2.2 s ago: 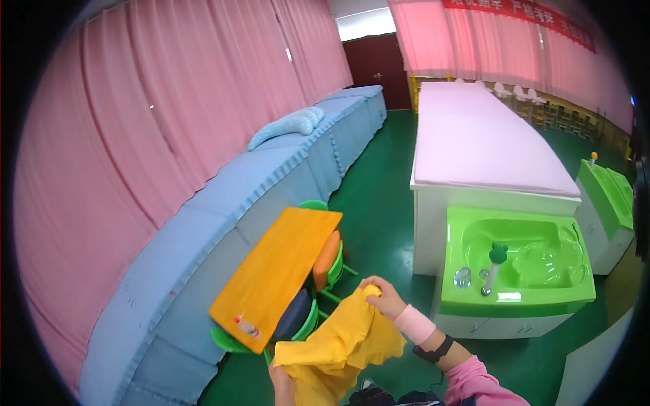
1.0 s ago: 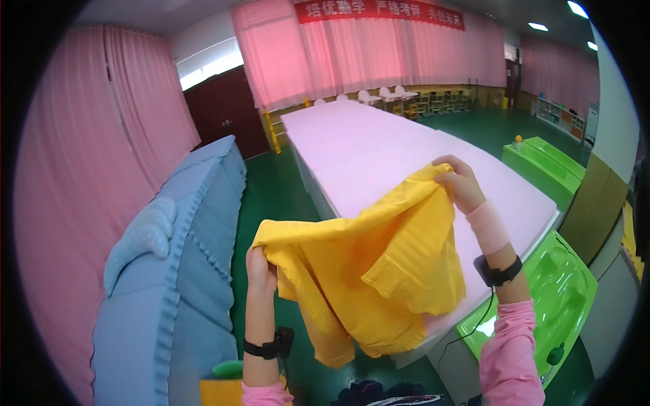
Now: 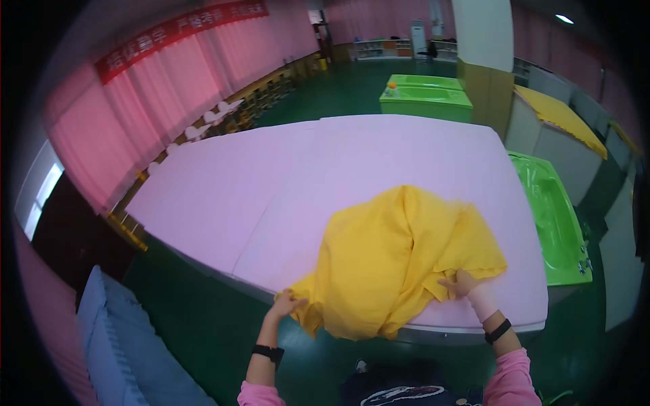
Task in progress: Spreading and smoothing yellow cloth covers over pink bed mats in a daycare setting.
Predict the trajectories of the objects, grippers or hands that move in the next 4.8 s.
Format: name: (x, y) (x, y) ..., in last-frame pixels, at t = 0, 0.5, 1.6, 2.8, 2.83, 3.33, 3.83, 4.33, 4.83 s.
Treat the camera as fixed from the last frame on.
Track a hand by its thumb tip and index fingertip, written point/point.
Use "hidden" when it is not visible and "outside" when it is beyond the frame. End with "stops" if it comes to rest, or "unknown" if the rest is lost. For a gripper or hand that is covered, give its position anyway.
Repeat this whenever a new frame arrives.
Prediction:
yellow ruffled cloth cover: (391, 262) (369, 269) (358, 275) (392, 204) (397, 205) (356, 246) (333, 268) (303, 267) (380, 344)
left hand: (304, 301)/(294, 295) (289, 280)/(287, 282) (251, 263)/(254, 260) (335, 193)/(341, 181) (330, 189)/(340, 179) (268, 223)/(263, 221) (231, 253)/(231, 250) (150, 213)/(148, 210) (228, 335)/(233, 338)
right hand: (440, 281)/(453, 284) (514, 220)/(509, 212) (441, 255)/(439, 261) (422, 153)/(432, 155) (439, 152)/(448, 153) (440, 220)/(451, 203) (434, 305)/(431, 295) (592, 208)/(596, 202) (548, 335)/(550, 341)

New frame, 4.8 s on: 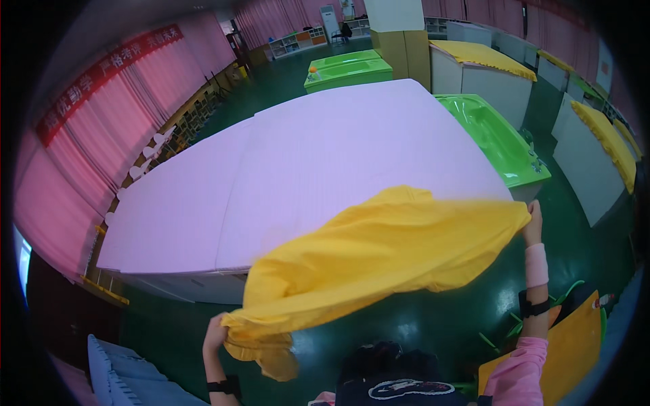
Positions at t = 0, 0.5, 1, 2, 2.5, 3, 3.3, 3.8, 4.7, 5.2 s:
yellow ruffled cloth cover: (371, 259) (410, 264) (470, 314) (478, 349) (435, 348) (360, 157) (362, 147) (352, 198) (343, 135) (354, 167)
left hand: (231, 320)/(236, 321) (278, 358)/(285, 347) (396, 308)/(418, 274) (330, 325)/(335, 308) (285, 350)/(283, 347) (187, 64)/(183, 59) (275, 111)/(263, 81) (258, 202)/(251, 188) (224, 104)/(212, 98) (261, 203)/(248, 194)
right hand: (523, 210)/(527, 214) (468, 196)/(451, 179) (444, 301)/(456, 292) (609, 330)/(608, 336) (571, 321)/(570, 322) (518, 19)/(518, 14) (435, 62)/(427, 40) (442, 181)/(444, 172) (423, 58)/(423, 42) (459, 166)/(465, 156)

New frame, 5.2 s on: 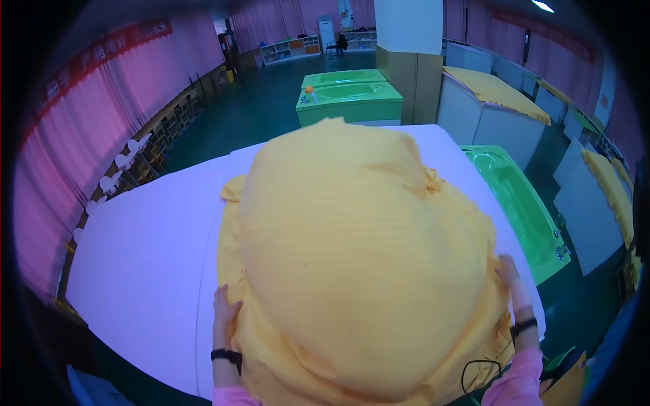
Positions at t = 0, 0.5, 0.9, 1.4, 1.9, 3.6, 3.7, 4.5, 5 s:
yellow ruffled cloth cover: (361, 264) (346, 291) (354, 293) (380, 303) (434, 300) (550, 223) (550, 224) (361, 280) (361, 280)
left hand: (238, 308)/(219, 292) (233, 384)/(235, 379) (174, 377)/(178, 372) (176, 394)/(174, 392) (329, 383)/(327, 372) (567, 293)/(564, 291) (567, 289)/(564, 288) (533, 223)/(533, 225) (515, 174)/(512, 176)
right hand: (490, 270)/(497, 256) (499, 343)/(499, 330) (552, 313)/(556, 309) (548, 330)/(548, 331) (544, 349)/(544, 348) (583, 260)/(582, 259) (583, 257)/(581, 256) (546, 169)/(545, 169) (498, 134)/(497, 135)

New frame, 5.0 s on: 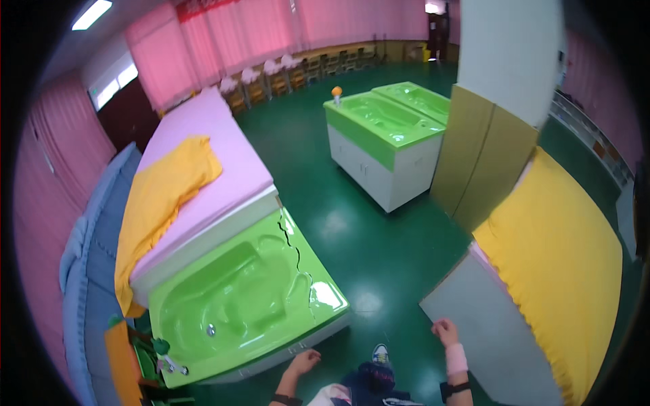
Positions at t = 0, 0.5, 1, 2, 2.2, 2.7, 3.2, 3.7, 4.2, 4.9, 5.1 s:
yellow ruffled cloth cover: (160, 198) (160, 198) (160, 198) (160, 198) (174, 199) (181, 181) (186, 181) (199, 191) (201, 199) stops
left hand: (317, 359)/(318, 355) (325, 318)/(324, 319) (321, 285)/(322, 289) (264, 187)/(257, 187) (265, 183)/(259, 184) (255, 182)/(253, 188) (252, 170)/(248, 178) (257, 174)/(255, 180) (240, 166)/(239, 172) (271, 185)/(269, 193) (275, 190)/(275, 197)
right hand: (436, 324)/(434, 323) (413, 232)/(411, 231) (386, 188)/(385, 188) (241, 161)/(235, 163) (222, 172)/(215, 173) (235, 144)/(233, 145) (246, 118)/(243, 118) (272, 145)/(270, 149) (252, 150)/(249, 148) (250, 141)/(251, 140) (242, 129)/(243, 129)

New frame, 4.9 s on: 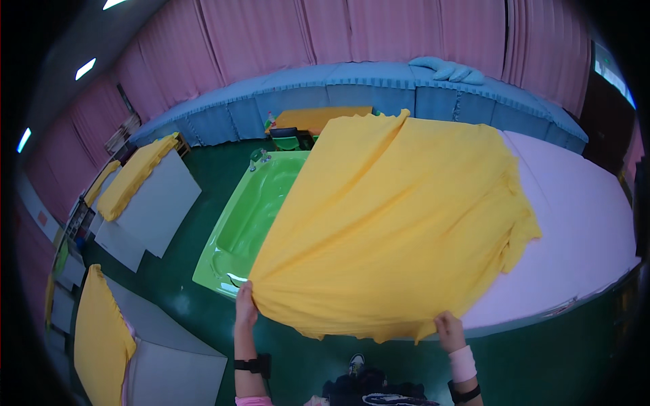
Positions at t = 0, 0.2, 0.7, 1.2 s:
yellow ruffled cloth cover: (396, 223) (406, 226) (400, 226) (411, 229)
left hand: (249, 283)/(256, 280) (278, 298)/(282, 297) (279, 296)/(275, 293) (263, 320)/(253, 314)
right hand: (437, 321)/(440, 322) (477, 310)/(477, 312) (507, 311)/(509, 315) (459, 335)/(463, 333)

